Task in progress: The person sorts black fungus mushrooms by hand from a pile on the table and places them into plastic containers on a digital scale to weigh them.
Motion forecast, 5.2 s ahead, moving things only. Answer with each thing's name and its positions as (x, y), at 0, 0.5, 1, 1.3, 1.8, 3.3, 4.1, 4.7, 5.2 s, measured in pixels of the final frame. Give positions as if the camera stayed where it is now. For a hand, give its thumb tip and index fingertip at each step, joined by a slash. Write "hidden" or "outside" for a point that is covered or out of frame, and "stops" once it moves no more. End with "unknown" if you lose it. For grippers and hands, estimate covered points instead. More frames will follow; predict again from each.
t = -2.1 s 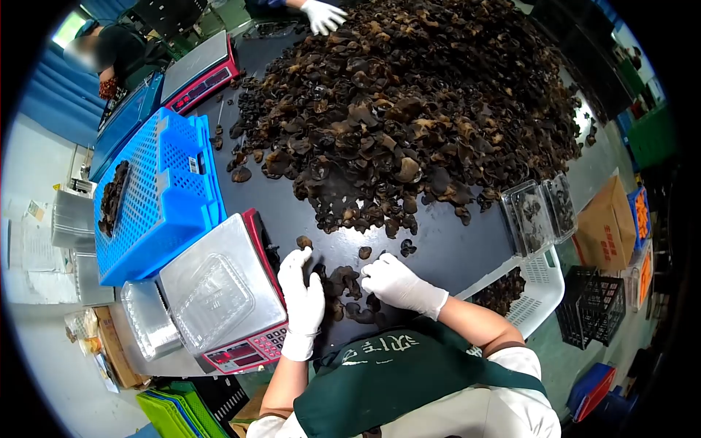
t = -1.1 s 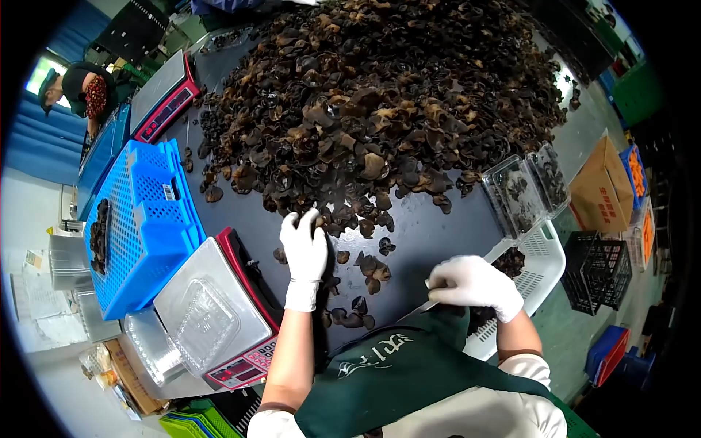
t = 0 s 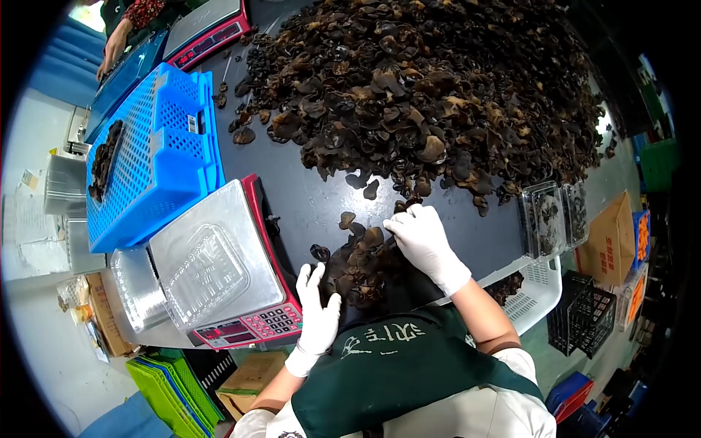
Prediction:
left hand: (335, 299)/(321, 265) (345, 294)/(342, 274) (346, 282)/(341, 261) (344, 274)/(341, 271) (416, 344)/(429, 333) (348, 298)/(334, 262) (326, 299)/(322, 264) (351, 311)/(331, 268) (367, 280)/(327, 239)
right hand: (399, 228)/(391, 226) (405, 289)/(408, 283) (480, 300)/(487, 296) (371, 318)/(360, 303) (443, 264)/(446, 243) (431, 283)/(431, 279) (400, 291)/(410, 287) (426, 266)/(425, 265) (381, 270)/(382, 266)

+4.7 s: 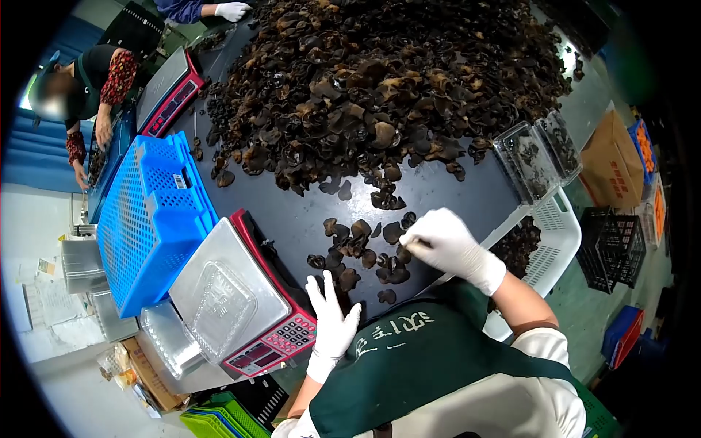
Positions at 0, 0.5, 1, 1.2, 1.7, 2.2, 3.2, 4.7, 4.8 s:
clear plastic tray: (221, 306) (221, 306) (221, 306) (221, 306) (221, 306) (221, 306) (235, 296) (228, 294) (228, 294)
handful of black fungus: (356, 252) (356, 252) (356, 252) (356, 252) (346, 240) (189, 333) (231, 299) stops
left hand: (357, 308)/(325, 272) (367, 276)/(316, 247) (370, 274)/(312, 244) (374, 265)/(315, 229) (358, 242)/(353, 231) (227, 310)/(207, 305) (193, 324)/(188, 309) (381, 230)/(378, 220) (368, 232)/(364, 222)
right hand: (409, 245)/(408, 245) (374, 261)/(373, 258) (430, 239)/(433, 236) (441, 264)/(431, 227) (385, 230)/(380, 190) (394, 185)/(393, 176) (257, 260)/(239, 238) (425, 205)/(426, 175) (434, 205)/(436, 172)

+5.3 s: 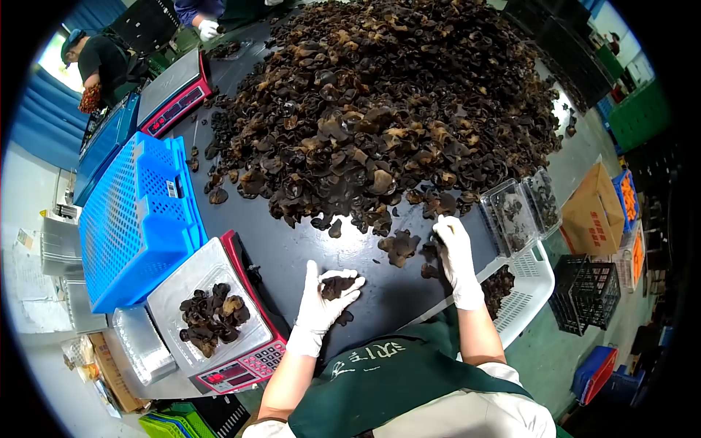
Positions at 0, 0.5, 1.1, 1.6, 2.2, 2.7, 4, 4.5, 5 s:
left hand: (311, 263)/(342, 271) (340, 239)/(331, 224) (309, 252)/(300, 240) (389, 251)/(390, 237) (350, 315)/(339, 298) (368, 319)/(365, 303) (201, 336)/(167, 322) (190, 362)/(177, 364) (169, 376)/(149, 376)
right hand: (438, 226)/(438, 222) (382, 251)/(385, 246) (442, 254)/(443, 243) (429, 269)/(432, 259) (382, 257)/(384, 252) (382, 232)/(375, 226) (350, 300)/(340, 282) (358, 283)/(348, 265) (412, 250)/(412, 234)

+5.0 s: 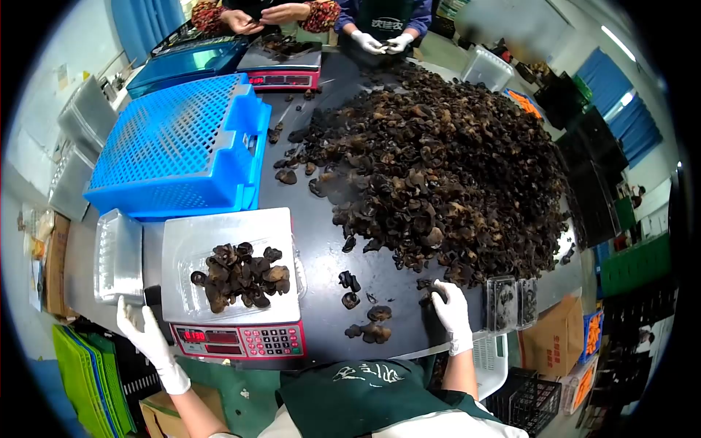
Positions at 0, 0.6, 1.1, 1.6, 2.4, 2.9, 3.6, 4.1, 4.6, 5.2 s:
small bunch of dark fungus pieces: hidden (356, 285) (357, 303) (255, 288) (254, 297) hidden hidden hidden hidden hidden
left hand: (145, 309)/(121, 297) (356, 302)/(355, 293) (350, 288)/(364, 290) (272, 279)/(269, 274) (286, 307)/(275, 277) (366, 341)/(369, 312) (381, 330)/(379, 323) (356, 341)/(360, 323) (415, 347)/(420, 346) (367, 294)/(369, 283)
right hand: (433, 296)/(437, 284) (359, 284)/(351, 274) (365, 303)/(359, 291) (390, 308)/(384, 293) (397, 306)/(394, 295) (425, 307)/(424, 298) (469, 326)/(469, 330) (427, 289)/(429, 281) (433, 318)/(435, 320) (424, 220)/(436, 205)

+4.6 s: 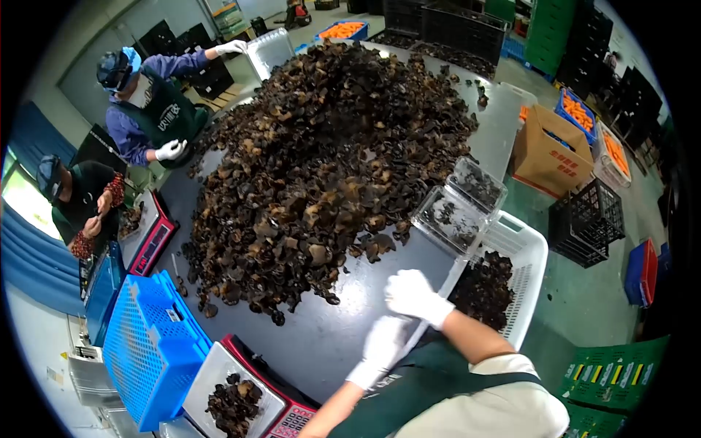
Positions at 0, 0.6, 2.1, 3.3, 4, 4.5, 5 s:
tan fungus piece: hidden hidden hidden (314, 362) (260, 366) (250, 389) (250, 389)
dark fungus piece: hidden hidden hidden (305, 372) (288, 400) (315, 388) (236, 423)
left hand: (401, 339)/(406, 333) (314, 345)/(309, 335) (311, 361)/(309, 354) (290, 382)/(290, 374) (265, 409)/(275, 398) (298, 405)/(296, 390) (228, 416)/(216, 411)
right hand: (395, 301)/(401, 299) (290, 257)/(291, 233) (348, 332)/(346, 323) (303, 384)/(295, 370) (251, 386)/(235, 372) (308, 407)/(289, 392) (367, 350)/(369, 346)

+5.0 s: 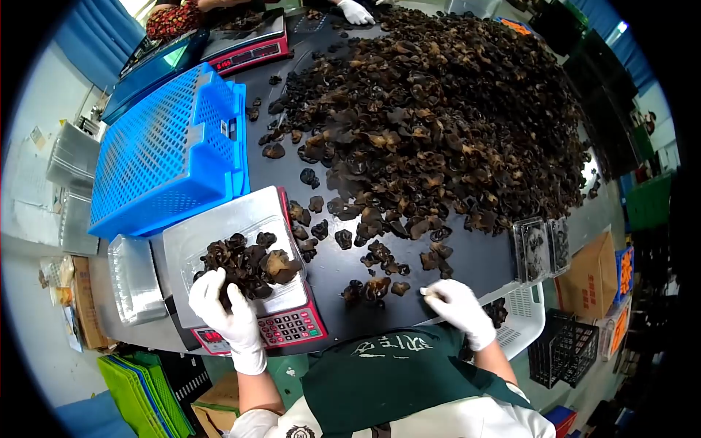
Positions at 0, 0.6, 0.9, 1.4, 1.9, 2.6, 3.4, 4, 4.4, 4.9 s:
dark fungus piece: (227, 293) (213, 301) (213, 301) hidden hidden hidden hidden hidden hidden hidden
large brown fungus piece: (376, 289) (375, 296) (300, 306) (240, 290) stops
curled brown fungus piece: hidden hidden hidden hidden hidden hidden (373, 260) (385, 261) (368, 294) (281, 261)
left hand: (234, 285)/(225, 272) (368, 314)/(365, 282) (306, 307)/(297, 290) (192, 309)/(178, 297) (167, 305)/(155, 285) (222, 311)/(211, 315) (402, 320)/(406, 309) (363, 301)/(355, 273) (355, 304)/(351, 281) (216, 307)/(196, 293)
right hand: (427, 301)/(428, 299) (381, 297)/(379, 293) (358, 295)/(348, 280) (358, 291)/(349, 280) (346, 286)/(336, 276) (347, 280)/(338, 271) (422, 263)/(418, 251) (386, 251)/(375, 253) (369, 289)/(360, 289) (274, 272)/(261, 257)

